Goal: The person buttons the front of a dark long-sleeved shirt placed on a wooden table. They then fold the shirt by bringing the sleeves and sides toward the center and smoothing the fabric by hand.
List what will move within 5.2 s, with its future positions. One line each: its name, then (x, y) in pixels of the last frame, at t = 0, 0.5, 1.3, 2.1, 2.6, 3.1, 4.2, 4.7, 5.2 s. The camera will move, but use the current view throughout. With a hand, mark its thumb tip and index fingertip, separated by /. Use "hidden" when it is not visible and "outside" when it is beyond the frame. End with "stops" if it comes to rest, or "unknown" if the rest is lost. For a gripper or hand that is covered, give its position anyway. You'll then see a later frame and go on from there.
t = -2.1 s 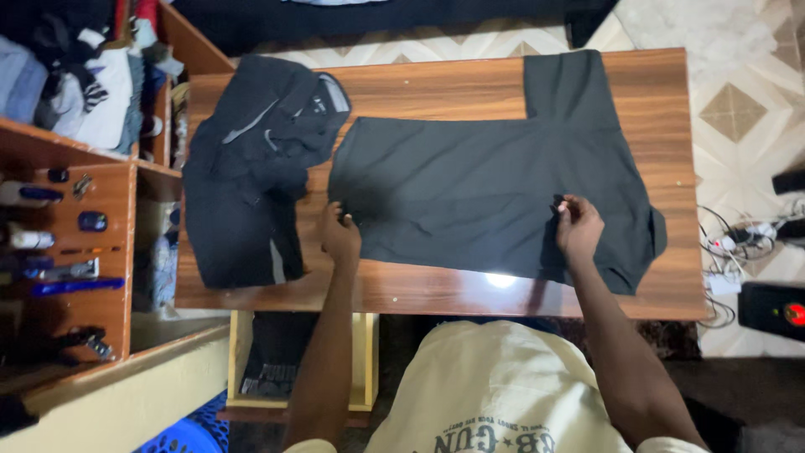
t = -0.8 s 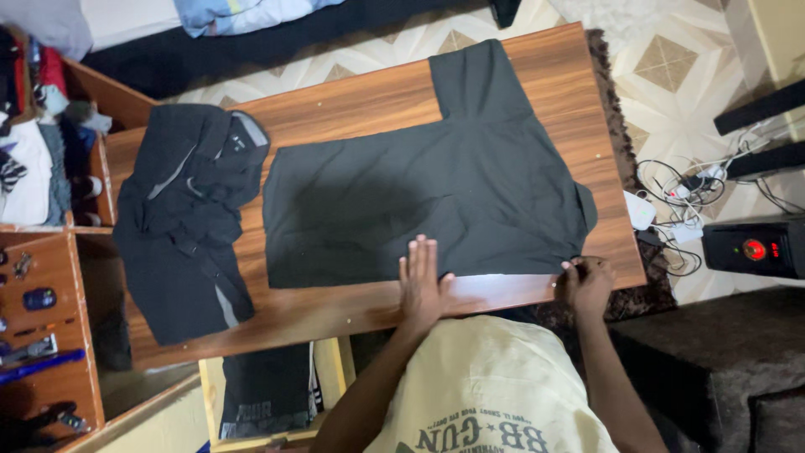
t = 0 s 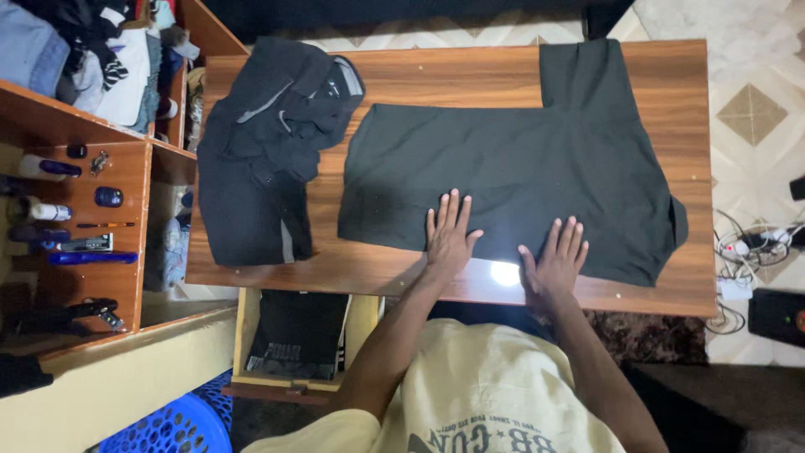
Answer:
dark grey long-sleeved shirt: (513, 184) (504, 183) (504, 188) (498, 218) (507, 221) (501, 218) (490, 211) (480, 231) (503, 215)
left hand: (479, 229)/(463, 195) (429, 223)/(404, 192) (372, 256)/(374, 236) (348, 288)/(354, 282) (375, 270)/(377, 254) (422, 245)/(399, 221) (416, 162)/(398, 131) (421, 165)/(404, 138) (421, 167)/(405, 140)
right hand: (521, 248)/(561, 221) (518, 251)/(559, 222) (619, 283)/(632, 285) (643, 312)/(637, 318) (657, 304)/(654, 314) (656, 300)/(670, 310) (546, 198)/(591, 175) (573, 74)/(576, 81) (518, 214)/(510, 196)

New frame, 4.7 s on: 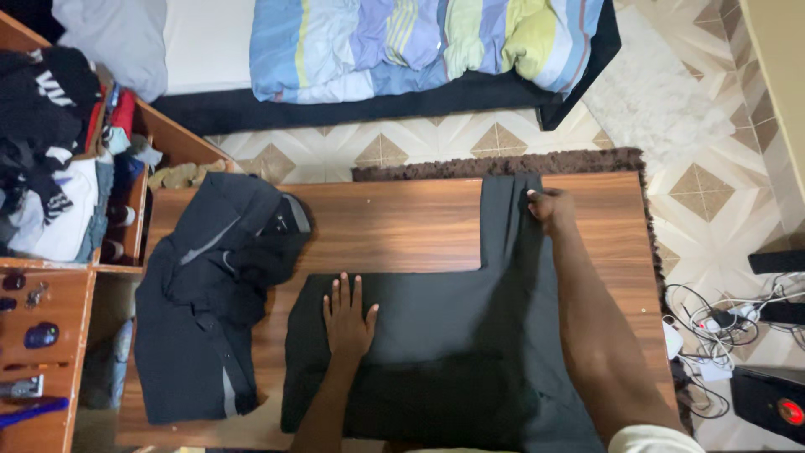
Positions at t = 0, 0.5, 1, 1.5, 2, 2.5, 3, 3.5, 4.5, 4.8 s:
dark grey long-sleeved shirt: (447, 355) (463, 366) (460, 365) (451, 367) (458, 362) (455, 347) (448, 358) (440, 352) (449, 349) (453, 354)
left hand: (377, 305)/(357, 277) (377, 306)/(358, 279) (453, 299)/(431, 266) (380, 372)/(385, 379) (423, 422)/(369, 396) (396, 420)/(394, 410) (298, 327)/(316, 319) (308, 293)/(299, 297) (280, 309)/(271, 304) (282, 312)/(270, 311)
right hand: (527, 189)/(531, 194) (475, 377)/(465, 355) (491, 370)/(498, 344) (484, 387)/(492, 355) (490, 352)/(487, 334) (480, 282)/(480, 272) (485, 287)/(493, 271) (473, 305)/(473, 286) (495, 266)/(502, 256) (547, 331)/(562, 329)

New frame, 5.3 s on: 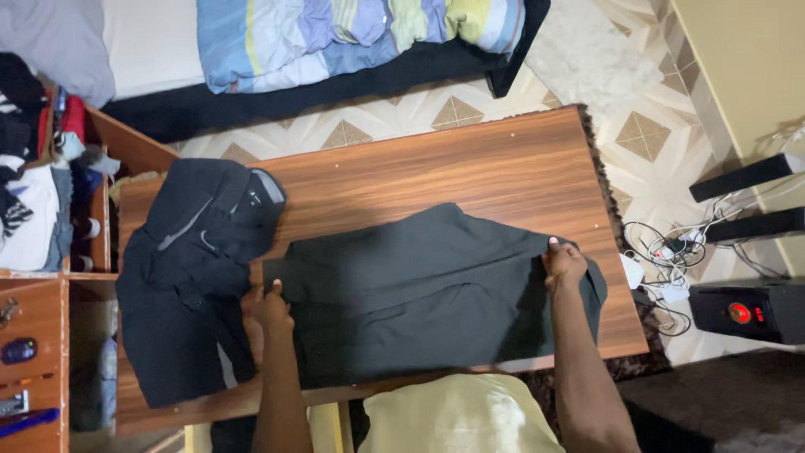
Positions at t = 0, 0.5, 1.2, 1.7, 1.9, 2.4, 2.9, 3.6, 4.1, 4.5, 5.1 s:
dark grey long-sleeved shirt: (440, 294) (443, 290) (447, 288) (444, 288) (441, 286) (447, 279) (440, 285) (427, 295) (436, 292) (445, 294) (437, 300)
left hand: (278, 279)/(269, 277) (289, 293)/(289, 294) (288, 294)/(286, 294) (290, 295)/(279, 297) (278, 293)/(271, 296) (406, 222)/(388, 202) (413, 244)/(396, 219) (356, 272)/(324, 254) (416, 344)/(394, 310) (403, 345)/(379, 313) (403, 338)/(393, 320)
right hand: (552, 233)/(556, 247) (543, 244)/(554, 235) (553, 234)/(566, 238) (504, 245)/(531, 225) (483, 255)/(517, 227) (442, 263)/(473, 227) (433, 274)/(468, 231) (435, 276)/(464, 240) (434, 340)/(459, 298) (481, 335)/(516, 304) (569, 335)/(581, 325)

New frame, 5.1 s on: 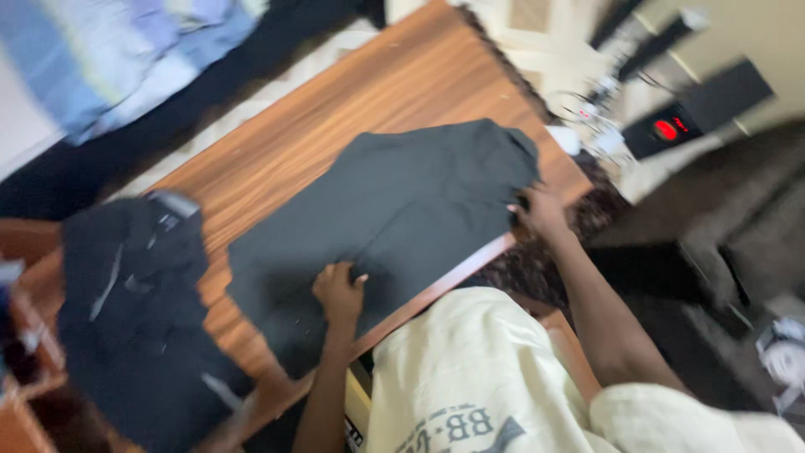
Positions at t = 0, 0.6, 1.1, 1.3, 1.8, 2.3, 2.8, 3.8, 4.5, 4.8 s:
dark grey long-sleeved shirt: (382, 229) (393, 224) (391, 226) (392, 227) (392, 225) (391, 220) (394, 220) (390, 224) (391, 214) (385, 211)
left hand: (364, 276)/(348, 265) (348, 292)/(337, 278) (338, 301)/(328, 288) (339, 312)/(325, 292) (318, 317)/(305, 303) (296, 289)/(287, 282) (335, 290)/(319, 277) (362, 325)/(329, 302) (359, 280)/(332, 261) (360, 268)/(328, 245)
right hand: (511, 208)/(518, 194) (501, 208)/(504, 197) (495, 204)/(498, 191) (471, 214)/(473, 190) (446, 211)/(445, 197) (448, 191)/(449, 181) (433, 223)/(442, 190) (500, 218)/(530, 183) (455, 209)/(475, 167) (418, 219)/(426, 175)

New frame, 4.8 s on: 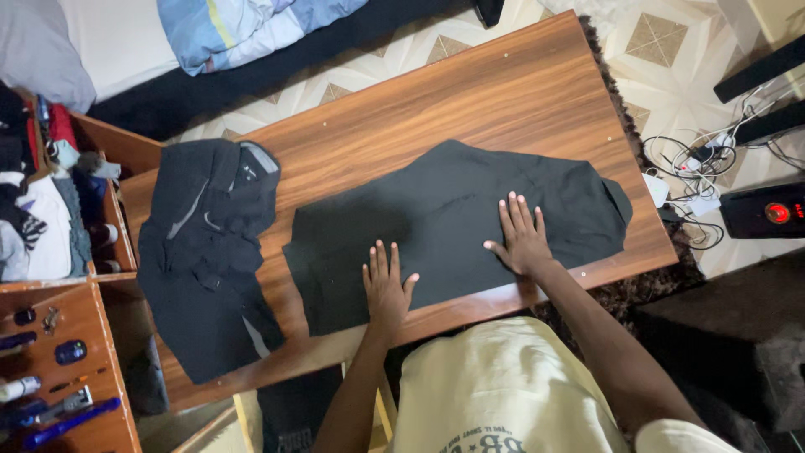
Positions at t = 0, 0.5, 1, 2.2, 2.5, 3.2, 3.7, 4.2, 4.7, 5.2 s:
left hand: (417, 275)/(392, 246) (355, 216)/(330, 190) (360, 212)/(349, 186) (329, 263)/(328, 244) (324, 251)/(327, 251) (463, 200)/(453, 188) (368, 220)/(370, 216) (313, 269)/(313, 256) (300, 265)/(301, 249) (301, 282)/(304, 271)
right hand: (485, 243)/(505, 201) (479, 163)/(479, 131) (472, 164)/(467, 151) (499, 183)/(502, 179) (497, 181)/(500, 176) (477, 186)/(479, 181) (481, 188)/(484, 184) (490, 206)/(487, 202) (510, 206)/(499, 203) (522, 202)/(514, 194)

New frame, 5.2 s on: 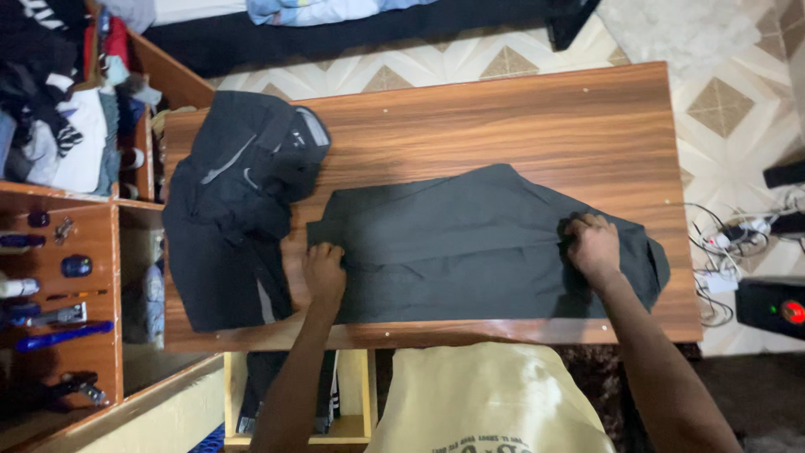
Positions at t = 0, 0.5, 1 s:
dark grey long-sleeved shirt: (488, 248) (483, 247) (474, 276)
left hand: (336, 262)/(341, 251) (368, 213)/(360, 184) (346, 277)/(352, 265)
right hand: (575, 242)/(569, 232) (494, 183)/(492, 162) (513, 264)/(514, 251)

